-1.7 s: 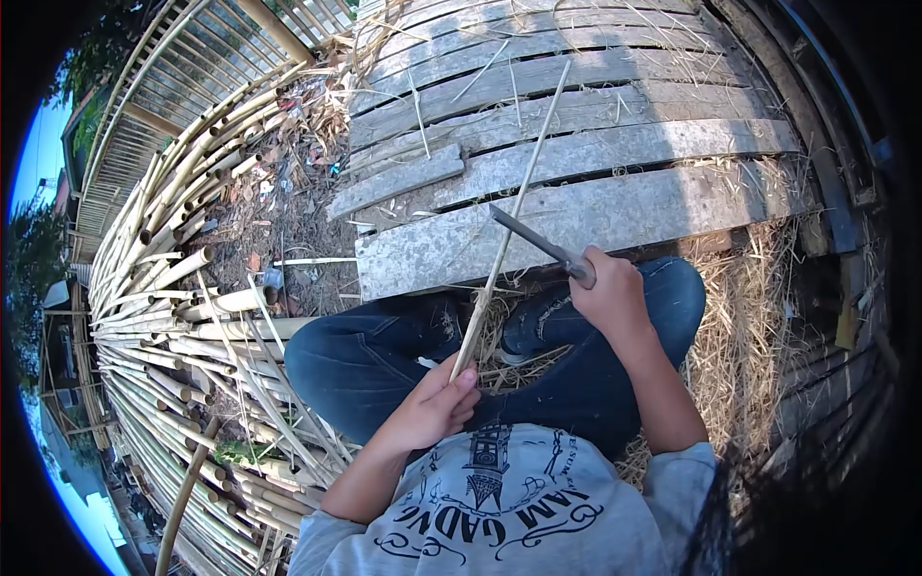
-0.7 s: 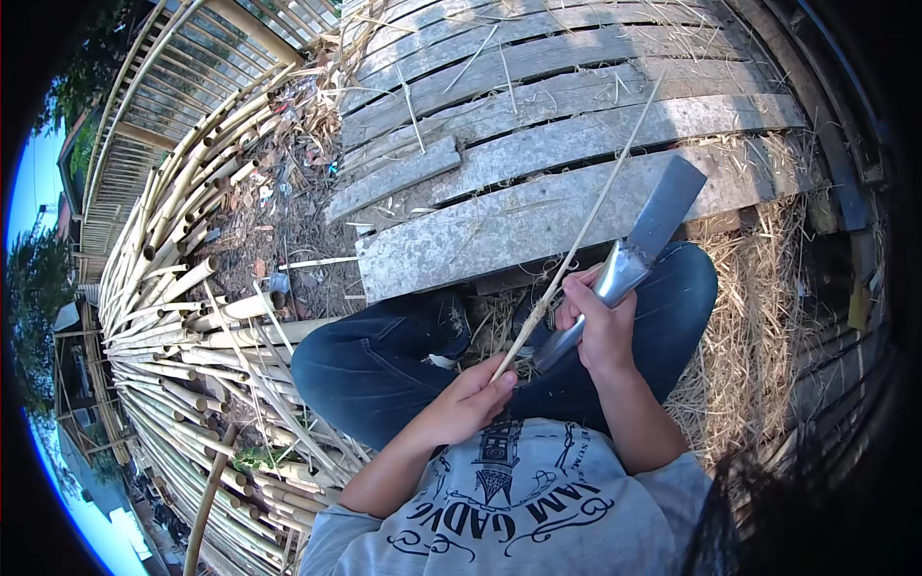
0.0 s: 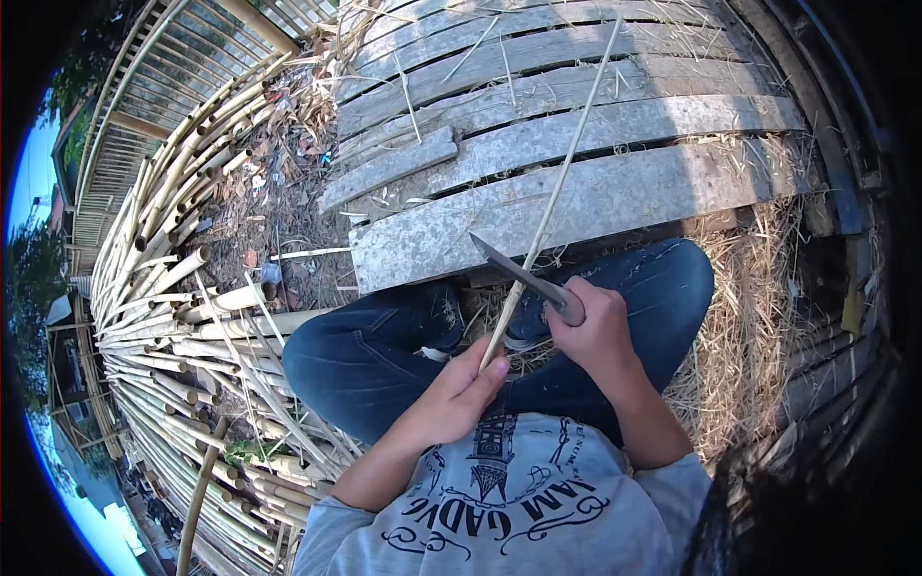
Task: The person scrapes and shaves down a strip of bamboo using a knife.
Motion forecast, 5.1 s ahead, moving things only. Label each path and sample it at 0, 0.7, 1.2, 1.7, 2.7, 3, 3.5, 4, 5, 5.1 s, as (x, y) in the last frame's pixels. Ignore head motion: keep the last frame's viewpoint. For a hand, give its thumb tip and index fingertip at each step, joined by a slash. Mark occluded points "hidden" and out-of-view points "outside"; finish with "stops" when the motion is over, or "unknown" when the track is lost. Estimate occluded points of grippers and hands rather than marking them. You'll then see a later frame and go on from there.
thin bamboo strip: (555, 196) (533, 199) (534, 201) (531, 225) (514, 259) (516, 262) (515, 268) stops
metal-handled knife: (547, 291) (558, 272) (568, 254) (576, 225) (502, 316) (503, 307) (501, 328) (516, 317) (522, 293) (503, 328)
left hand: (505, 356)/(505, 370) (505, 352)/(505, 376) (501, 350)/(500, 373) (499, 369)/(500, 389) (462, 380)/(465, 406) (466, 386)/(469, 414) stops
right hand: (549, 310)/(566, 311) (576, 294)/(589, 285) (582, 279)/(594, 268) (593, 260)/(603, 250) (524, 336)/(543, 315) (522, 320)/(554, 313) (519, 337)/(556, 326) (523, 341)/(555, 324) (533, 323)/(563, 309) (524, 339)/(555, 323)

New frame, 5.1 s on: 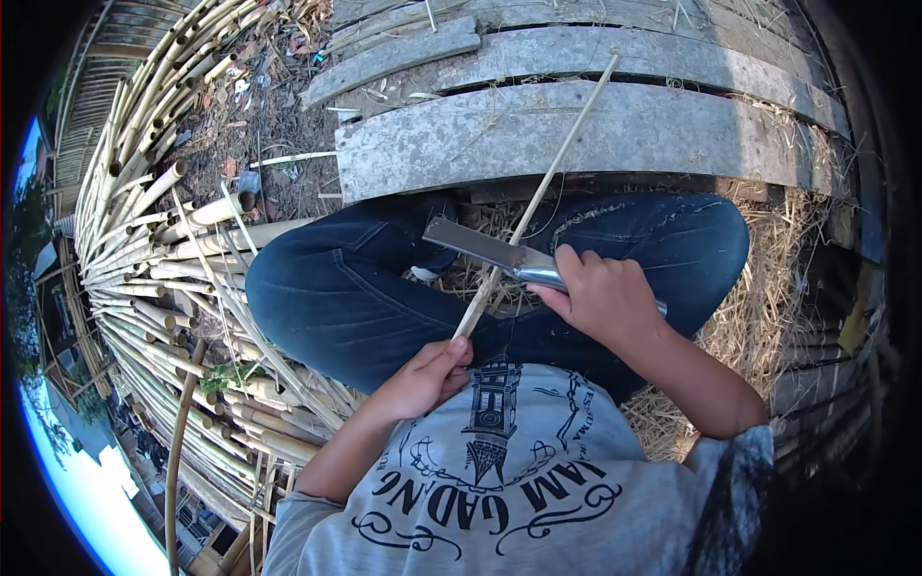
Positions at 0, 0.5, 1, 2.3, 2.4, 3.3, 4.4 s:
thin bamboo strip: (537, 196) (533, 191) (533, 192) (535, 199) (534, 195) (531, 201) (523, 209)
metal-handled knife: (519, 261) (547, 210) (567, 184) (566, 195) (585, 165) (600, 158) (635, 125)
left hand: (460, 332)/(462, 367) (457, 326)/(459, 365) (458, 328)/(462, 363) (457, 336)/(459, 368) (455, 335)/(459, 368) (446, 343)/(446, 378) (439, 348)/(428, 357)
right hand: (544, 278)/(583, 264) (564, 240)/(597, 227) (574, 222)/(608, 212) (590, 211)/(619, 200) (600, 196)/(627, 185) (616, 174)/(644, 169) (629, 151)/(632, 164)

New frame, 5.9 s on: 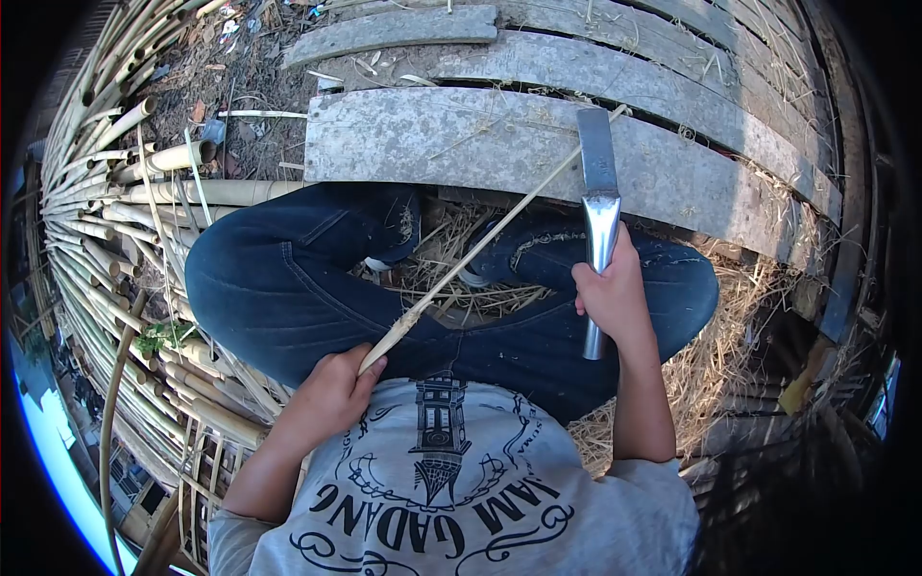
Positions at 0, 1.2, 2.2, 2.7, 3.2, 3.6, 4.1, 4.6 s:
thin bamboo strip: (491, 233) (483, 233) (474, 237) (476, 243) (480, 247) stops
metal-handled knife: (601, 203) (598, 204) (554, 240) (557, 232) (498, 282) (484, 302) (486, 306) (518, 280)
right hand: (584, 261)/(592, 238) (598, 271)/(593, 219) (551, 301)/(558, 273) (532, 312)/(540, 277) (508, 355)/(501, 318) (502, 351)/(492, 316) (499, 347)/(504, 328) (496, 345)/(499, 316)

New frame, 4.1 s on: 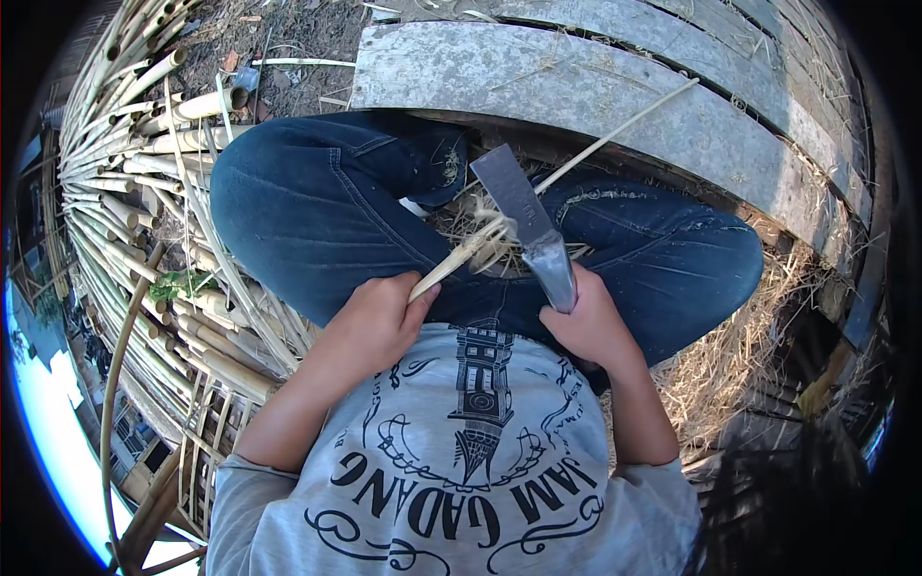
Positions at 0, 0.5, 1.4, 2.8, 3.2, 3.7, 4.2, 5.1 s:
metal-handled knife: (542, 245) (577, 220) (541, 268) (526, 270) (534, 261) (523, 272) (536, 255) (523, 248)
right hand: (552, 290)/(559, 271) (550, 289)/(553, 258) (547, 321)/(552, 296) (543, 338)/(533, 319) (532, 333)/(534, 320) (537, 344)/(542, 333) (515, 317)/(537, 314) (527, 315)/(527, 298)

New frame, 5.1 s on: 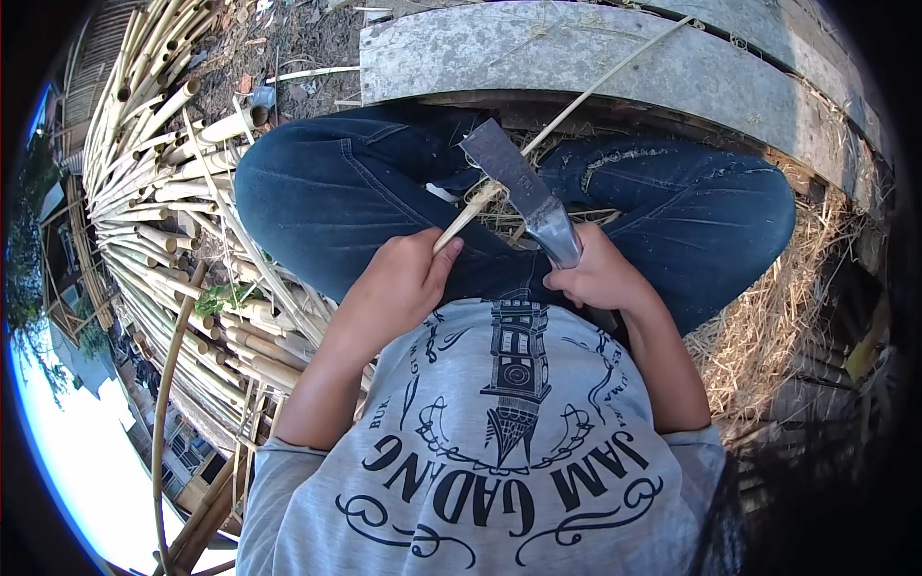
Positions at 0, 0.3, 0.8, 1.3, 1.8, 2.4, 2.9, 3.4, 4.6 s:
thin bamboo strip: (555, 124) (554, 122) (548, 112) (568, 111) (563, 129) (592, 113) (566, 124) stops
metal-handled knife: (543, 213) (555, 206) (538, 218) (569, 221) (599, 210) (604, 209) (606, 153) (641, 142) (610, 140)
left hand: (456, 242)/(438, 265) (454, 242)/(436, 265) (466, 238)/(446, 266) (473, 236)/(450, 253) (464, 257)/(444, 275) (478, 254)/(461, 264) (476, 243)/(462, 253) (461, 247)/(447, 255) (471, 240)/(454, 250)
right hand: (555, 281)/(554, 263) (547, 284)/(560, 267) (541, 298)/(551, 279) (568, 264)/(575, 230) (639, 232)/(649, 214) (637, 227)/(647, 208) (619, 202)/(630, 185) (660, 191)/(666, 172) (631, 179)/(632, 162)

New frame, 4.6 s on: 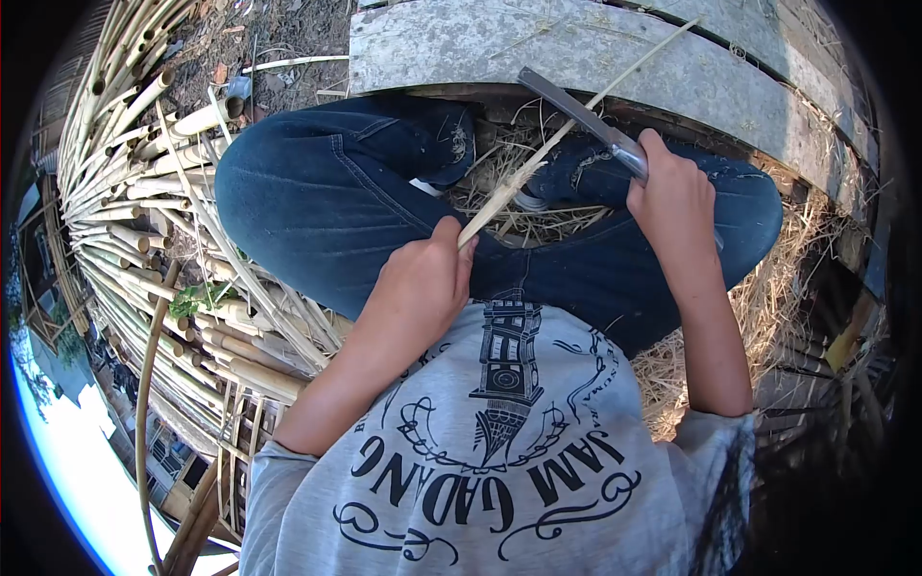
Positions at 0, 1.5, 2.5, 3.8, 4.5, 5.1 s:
metal-handled knife: (614, 141) (626, 131) (548, 179) (564, 180) (533, 190) (539, 183)
left hand: (473, 241)/(455, 251) (459, 252)/(442, 263) (458, 256)/(443, 288) stops
right hand: (633, 181)/(635, 165) (664, 163)/(674, 144) (598, 191)/(612, 178) (608, 208)/(619, 193) (596, 200)/(600, 194) (607, 190)/(607, 175)

